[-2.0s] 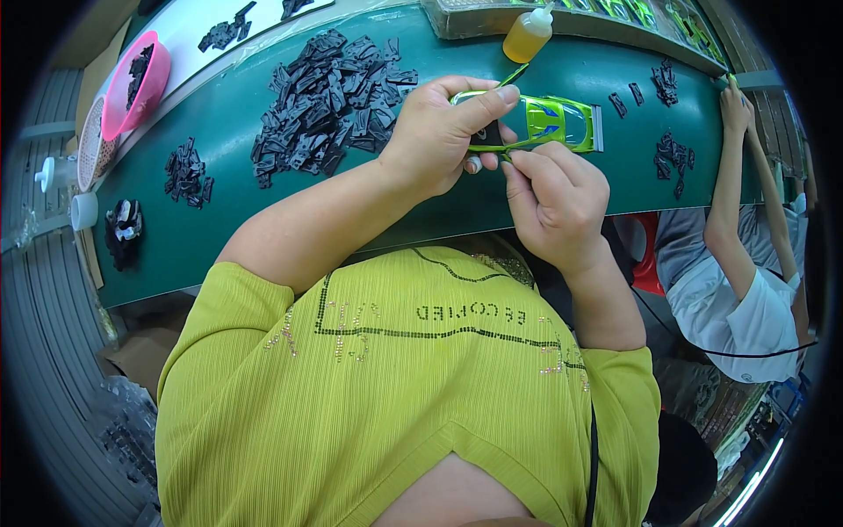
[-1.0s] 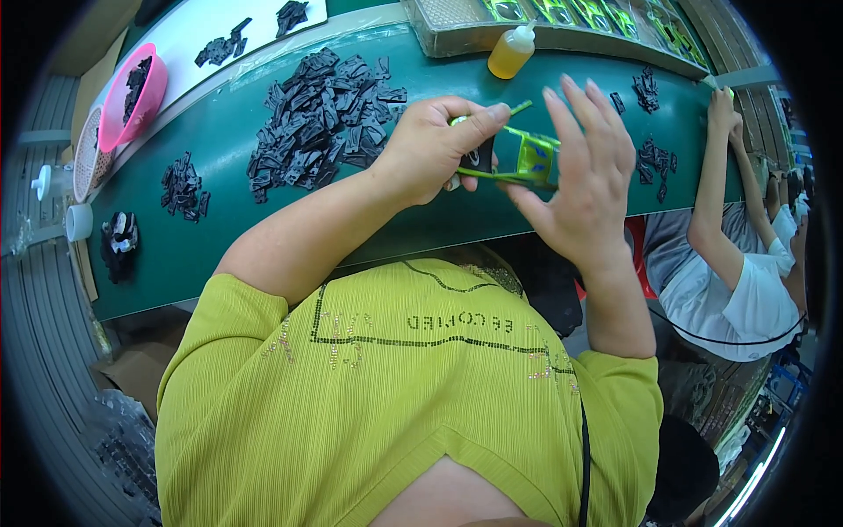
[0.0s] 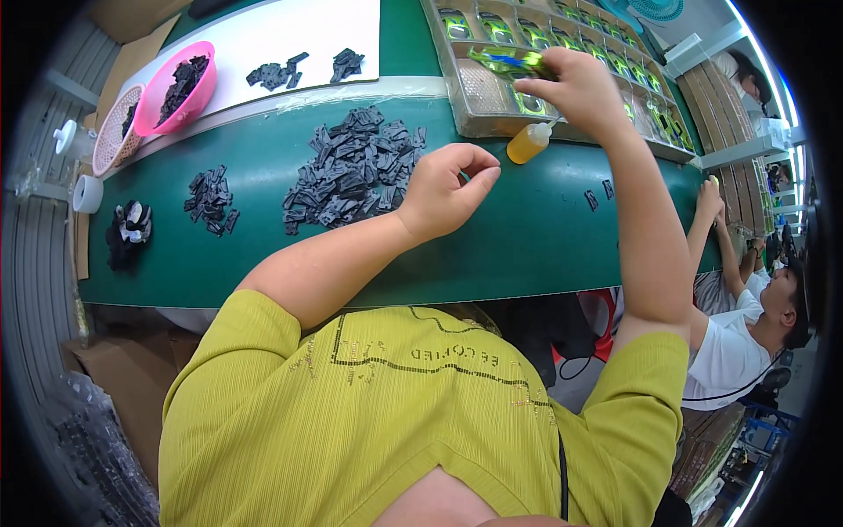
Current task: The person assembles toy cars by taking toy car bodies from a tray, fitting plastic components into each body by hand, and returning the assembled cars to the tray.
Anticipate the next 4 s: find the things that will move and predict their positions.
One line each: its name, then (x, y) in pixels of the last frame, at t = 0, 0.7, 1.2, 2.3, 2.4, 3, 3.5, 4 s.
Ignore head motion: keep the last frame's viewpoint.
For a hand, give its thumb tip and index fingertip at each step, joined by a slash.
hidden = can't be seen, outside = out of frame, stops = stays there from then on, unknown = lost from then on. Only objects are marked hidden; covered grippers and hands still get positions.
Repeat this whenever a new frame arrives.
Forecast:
green toy car body: (508, 62) (474, 80) stops
green toy car body: (529, 97) (529, 97) (517, 82) (548, 250) (544, 244) (515, 233) (505, 230) (505, 229)
squeeze bottle of yellow liquid: (528, 142) (519, 146) (152, 193) (164, 216) stops
small black plastic panel: (591, 200) (591, 200) (591, 200) (591, 200) (591, 200) (569, 204) (538, 209) (506, 215)
left hand: (492, 173)/(491, 163) (526, 163)/(501, 145) (173, 182)/(158, 195) (491, 255)/(519, 212) (493, 252)/(515, 206) (487, 214)/(490, 198) (489, 214)/(495, 200) (489, 214)/(496, 201)
right hand: (521, 79)/(541, 72) (513, 81)/(525, 77) (527, 91)/(532, 71) (585, 221)/(588, 213) (587, 207)/(592, 198) (577, 216)/(578, 203) (526, 227)/(526, 216) (523, 219)/(523, 215)

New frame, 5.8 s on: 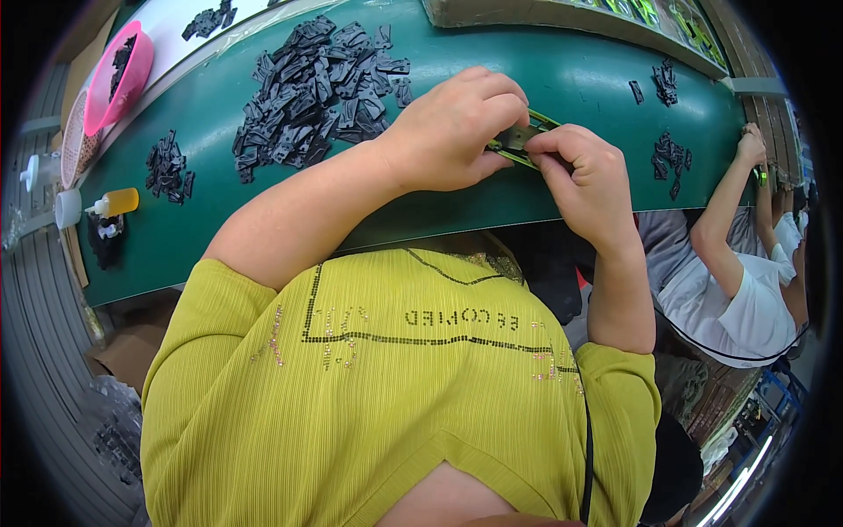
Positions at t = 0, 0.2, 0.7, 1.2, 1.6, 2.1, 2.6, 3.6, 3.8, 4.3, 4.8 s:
green toy car body: (518, 138) (519, 139) (516, 140) (519, 137) (501, 129) (509, 127) (514, 129) (499, 129) stops
small black plastic panel: (674, 190) (674, 190) (674, 190) (674, 190) (672, 186) (669, 182) (628, 152) (505, 113) stops
left hand: (503, 157)/(521, 122) (502, 155)/(515, 128) (501, 159)/(500, 148) (495, 157)/(506, 148) (469, 149)/(482, 138) (485, 149)/(495, 135) (479, 112)/(494, 91) (487, 117)/(492, 100) (486, 116)/(491, 100) (488, 116)/(492, 100) (494, 113)/(494, 97)
right hand: (545, 153)/(535, 145) (540, 156)/(531, 147) (530, 171)/(534, 138) (530, 166)/(530, 146) (636, 160)/(639, 157) (670, 186)/(676, 181) (642, 154)/(637, 140) (526, 122)/(527, 120) (529, 122)/(529, 119) (527, 120)/(525, 116) (524, 121)/(526, 113)

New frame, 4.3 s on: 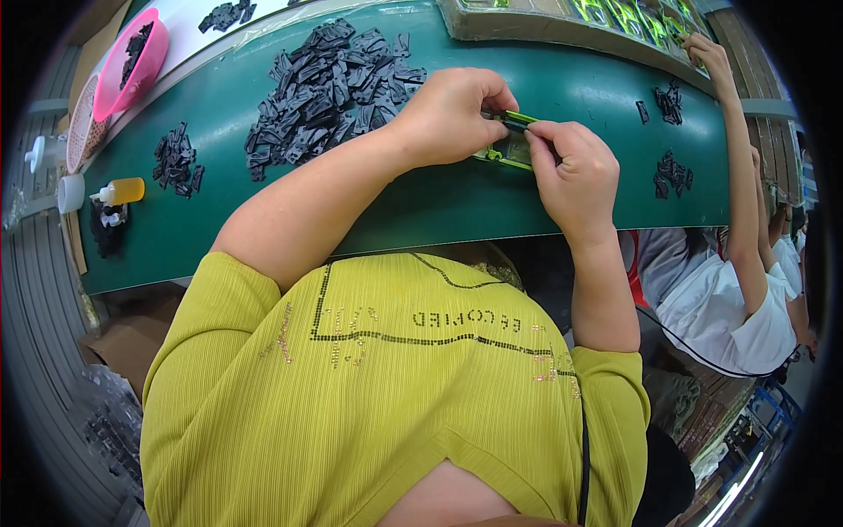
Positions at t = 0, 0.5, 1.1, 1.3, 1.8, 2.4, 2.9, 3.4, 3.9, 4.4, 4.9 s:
green toy car body: (508, 141) (511, 143) (517, 158) (523, 156) (538, 166) (545, 161) (529, 168) (542, 173) (535, 181) (537, 182) (530, 133)
left hand: (499, 129)/(504, 113) (505, 127)/(507, 111) (505, 133)/(510, 125) (514, 150)/(516, 136) (511, 180)/(523, 161) (536, 148)/(518, 132) (532, 131)/(516, 131) (522, 104)/(515, 121) (524, 104)/(519, 126) (527, 111)/(513, 133) (500, 67)/(503, 90)
right hand: (537, 136)/(536, 131) (534, 136)/(537, 129) (532, 144)/(541, 142) (541, 139)/(550, 138) (543, 152)/(549, 151) (545, 171)/(541, 160) (548, 162)/(537, 138) (580, 142)/(571, 129) (555, 146)/(561, 135) (565, 151)/(563, 144) (603, 93)/(603, 81)

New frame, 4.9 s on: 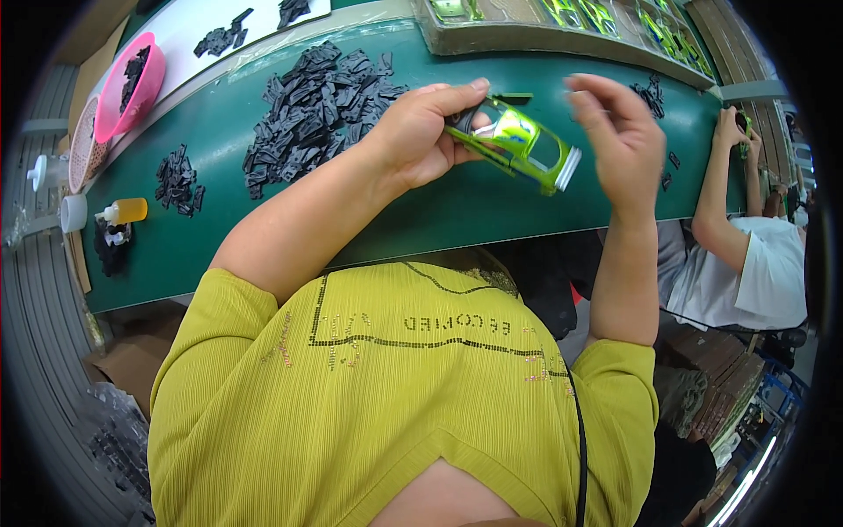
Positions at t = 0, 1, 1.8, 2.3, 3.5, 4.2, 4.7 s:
green toy car body: (510, 140) (486, 102) (497, 106) (498, 116) (511, 194) (504, 173) (506, 170)
left hand: (477, 79)/(482, 100) (466, 62)/(466, 74) (468, 59)/(473, 69) (473, 70)/(472, 83) (507, 105)/(505, 132) (498, 100)/(497, 119) (509, 102)/(495, 125)
right hand: (578, 94)/(577, 82) (495, 139)/(499, 124) (487, 154)/(499, 152) (477, 152)/(484, 151) (535, 156)/(536, 143) (534, 132)/(520, 117) (529, 182)/(525, 117)

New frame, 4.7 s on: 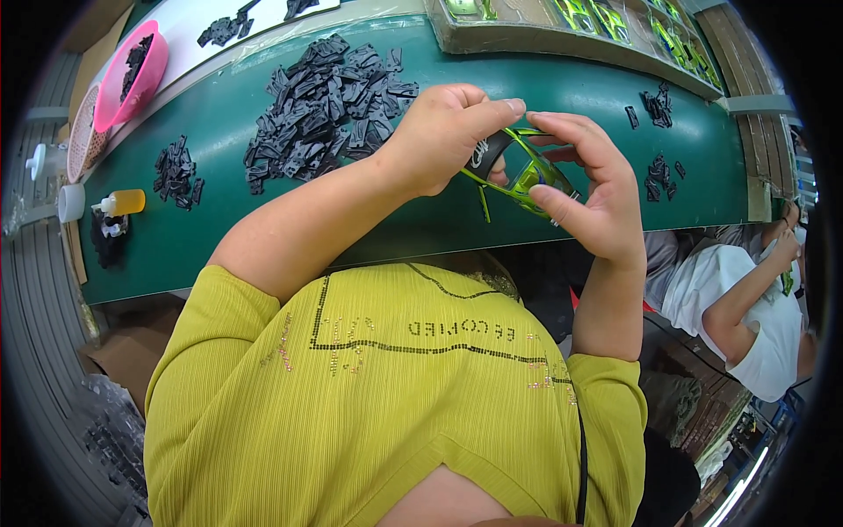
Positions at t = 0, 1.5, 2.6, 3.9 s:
green toy car body: (516, 174) (572, 16) (532, 1) (532, 1)
green toy car body: (574, 13) (574, 13) (572, 9) (511, 153)
left hand: (522, 105)/(507, 127) (454, 48)/(446, 37) (497, 114)/(486, 106) (490, 173)/(506, 123)
right hand: (538, 187)/(538, 121) (589, 49)/(596, 35) (570, 14)/(593, 5) (684, 163)/(683, 155)

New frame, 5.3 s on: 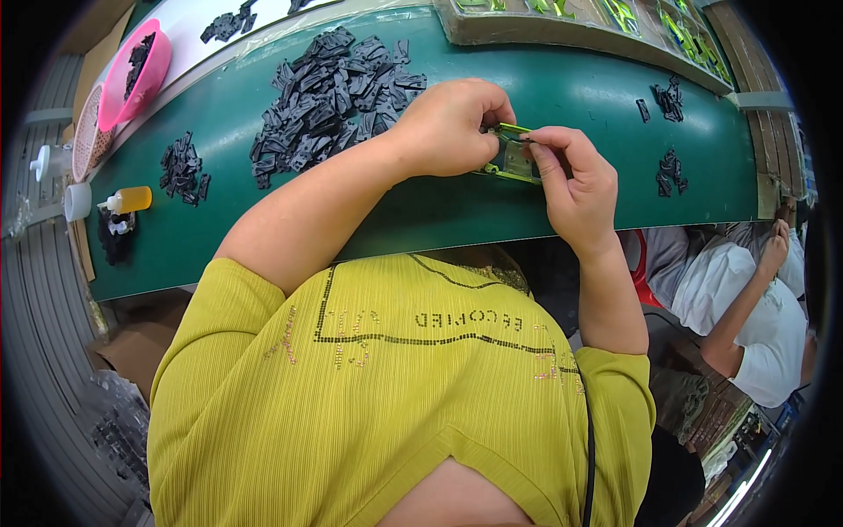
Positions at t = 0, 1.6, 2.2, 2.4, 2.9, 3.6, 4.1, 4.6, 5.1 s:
green toy car body: (511, 153) (515, 157) (521, 158) (521, 156) (530, 158) (517, 162) (521, 152) (519, 150) (523, 144)
small black plastic panel: (643, 109) (643, 109) (643, 109) (639, 104) (544, 160) hidden hidden hidden hidden
left hand: (487, 136)/(499, 124) (503, 138)/(496, 125) (503, 146)/(494, 127) (504, 163)/(502, 126) (494, 165)/(531, 120) (502, 175)/(532, 134) (494, 168)/(496, 161) (488, 169)/(495, 163) (500, 166)/(506, 150)
right hand: (536, 145)/(533, 136) (536, 141)/(540, 140) (635, 98)/(640, 102) (637, 101)/(647, 104) (555, 163)/(565, 154) (539, 180)/(524, 174) (521, 181)/(525, 165) (512, 181)/(519, 175) (544, 165)/(536, 156)

